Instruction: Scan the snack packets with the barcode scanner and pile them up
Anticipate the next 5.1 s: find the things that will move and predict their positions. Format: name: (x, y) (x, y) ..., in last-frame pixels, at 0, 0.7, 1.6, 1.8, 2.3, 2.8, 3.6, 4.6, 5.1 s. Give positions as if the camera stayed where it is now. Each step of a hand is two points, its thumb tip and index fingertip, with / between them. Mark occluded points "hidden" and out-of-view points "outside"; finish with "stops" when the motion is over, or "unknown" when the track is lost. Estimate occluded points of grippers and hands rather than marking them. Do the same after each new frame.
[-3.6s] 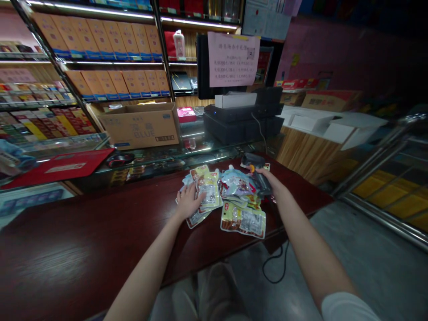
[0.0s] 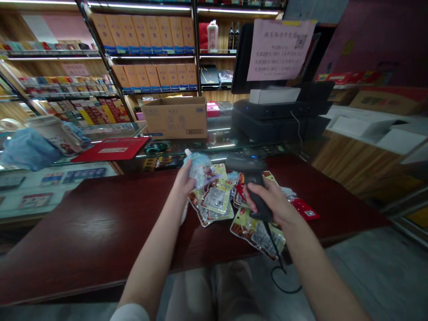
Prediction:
black barcode scanner: (253, 181) (222, 184) (231, 184) (232, 184) (234, 182) (236, 182) (239, 180) (228, 187) (230, 186)
light blue spouted pouch: (200, 169) (190, 170) (169, 185) (158, 194) (141, 200) (135, 200) stops
yellow snack packet: (217, 197) (217, 197) (217, 197) (217, 197) (217, 197) (217, 197) (202, 183) (181, 165) (177, 170)
left hand: (193, 158)/(197, 158) (182, 160)/(187, 159) (167, 173)/(167, 173) (154, 181)/(153, 182) (135, 191)/(132, 192) (199, 188)/(196, 187) (203, 181)/(201, 177) (179, 167)/(175, 164) (174, 168)/(169, 167)
right hand: (247, 186)/(251, 190) (214, 188)/(220, 193) (228, 186)/(230, 191) (227, 187)/(230, 191) (231, 184)/(230, 186) (234, 184)/(231, 184) (238, 180)/(237, 187) (221, 190)/(227, 201) (225, 188)/(229, 198)

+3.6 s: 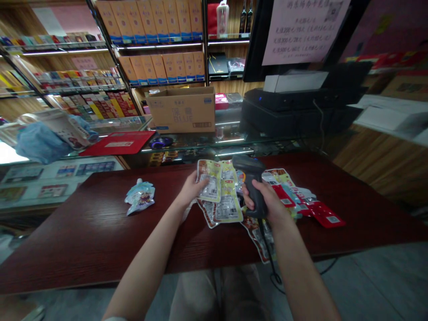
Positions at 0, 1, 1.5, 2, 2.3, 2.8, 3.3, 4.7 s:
black barcode scanner: (252, 179) (239, 186) (241, 186) (241, 186) (242, 186) (248, 183) (249, 180) (241, 186)
yellow snack packet: (209, 180) (186, 161) (181, 166) (145, 191) (138, 192) (133, 195) stops
yellow snack packet: (228, 204) (228, 204) (228, 204) (228, 204) (228, 204) (228, 204) (218, 194) (189, 165)
left hand: (211, 179)/(209, 174) (185, 163)/(180, 160) (179, 164)/(174, 162) (142, 186)/(139, 186) (134, 188)/(129, 187) (210, 190)/(206, 190) (216, 189)/(205, 184) (185, 161)/(182, 159)
right hand: (250, 180)/(249, 188) (231, 191)/(237, 202) (235, 189)/(239, 199) (235, 190)/(239, 199) (237, 189)/(240, 195) (243, 186)/(242, 189) (246, 183)/(243, 185) (235, 189)/(239, 196)

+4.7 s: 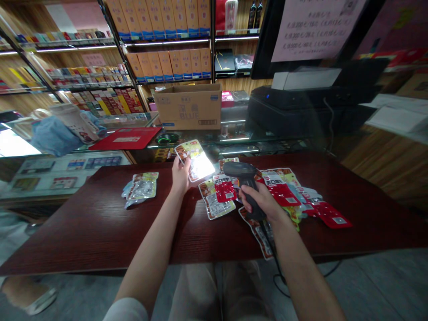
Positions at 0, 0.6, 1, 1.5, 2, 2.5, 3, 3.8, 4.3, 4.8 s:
yellow snack packet: (195, 160) (167, 175) (149, 185) (143, 187) (139, 188) stops
red and white snack packet: (226, 188) (226, 188) (226, 188) (226, 188) (225, 191) (206, 169) (194, 164) (193, 163) (175, 162) (151, 175)
left hand: (191, 157)/(187, 155) (163, 168)/(157, 161) (144, 179)/(139, 172) (140, 178)/(137, 173) (225, 190)/(215, 184) (210, 173)/(204, 172) (196, 162)/(191, 163) (196, 162)/(191, 163) (175, 165)/(173, 162) (150, 174)/(146, 172)

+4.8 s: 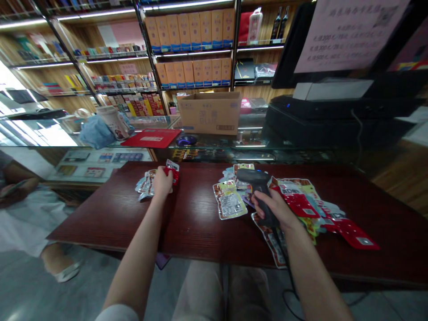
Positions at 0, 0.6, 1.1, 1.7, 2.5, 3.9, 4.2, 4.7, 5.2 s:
black barcode scanner: (259, 189) (261, 188) (264, 186) (263, 187) (261, 188) (261, 188) (261, 188) (266, 185) (270, 185)
red and white snack packet: (172, 171) (168, 180) (188, 181) stops
yellow snack packet: (229, 200) (229, 200) (232, 199) (221, 185) (209, 168) (169, 174) (169, 180) stops
left hand: (170, 171)/(167, 169) (164, 178)/(159, 172) (223, 196)/(215, 187) unknown
right hand: (252, 191)/(257, 199) (255, 190)/(258, 199) (258, 189)/(261, 197) (258, 189)/(261, 195) (255, 191)/(255, 194) (255, 191)/(258, 196) (255, 191)/(258, 197) (261, 188)/(262, 194) (266, 186)/(267, 191)

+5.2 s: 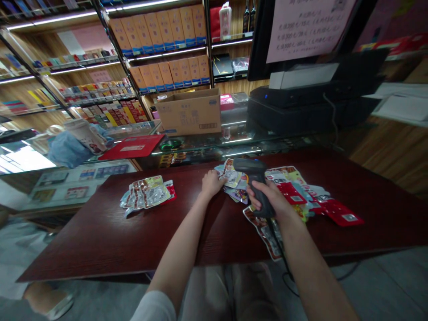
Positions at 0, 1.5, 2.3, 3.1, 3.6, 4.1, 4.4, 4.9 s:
black barcode scanner: (255, 179) (249, 182) stops
yellow snack packet: (231, 175) (186, 164) (187, 165) (158, 184) (160, 185) (155, 185) stops
left hand: (227, 179)/(219, 175) (192, 172)/(189, 166) (192, 172)/(189, 165) (156, 184)/(147, 181) (167, 182)/(166, 179) (172, 186)/(164, 180) (207, 177)/(199, 172) (218, 181)/(210, 178)
right hand: (251, 182)/(253, 186) (243, 186)/(248, 194) (241, 187)/(247, 195) (242, 186)/(247, 193) (242, 187)/(246, 192) (242, 186)/(246, 191) (242, 186)/(247, 191) (243, 186)/(248, 194)

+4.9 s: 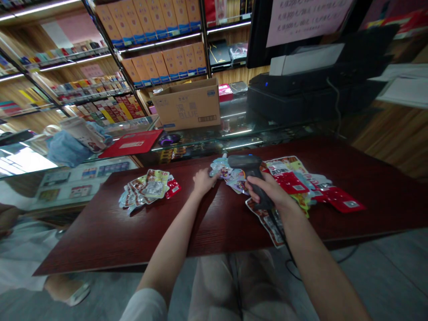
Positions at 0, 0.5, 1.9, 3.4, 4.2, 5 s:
black barcode scanner: (253, 174) (252, 174) (253, 173) (252, 174) (263, 169) (263, 169)
light blue spouted pouch: (220, 167) (214, 167) (203, 154) (160, 181) stops
light blue spouted pouch: (236, 180) (236, 180) (236, 180) (236, 180) (243, 174) (237, 173)
left hand: (219, 174)/(211, 172) (215, 179)/(209, 171) (210, 169)/(199, 163) (162, 187)/(152, 181) (238, 182)/(234, 176) (235, 186)/(226, 176)
right hand: (245, 177)/(251, 185) (245, 178)/(250, 184) (245, 177)/(250, 184) (245, 178)/(251, 183) (259, 173)/(260, 177) (258, 172)/(258, 177)

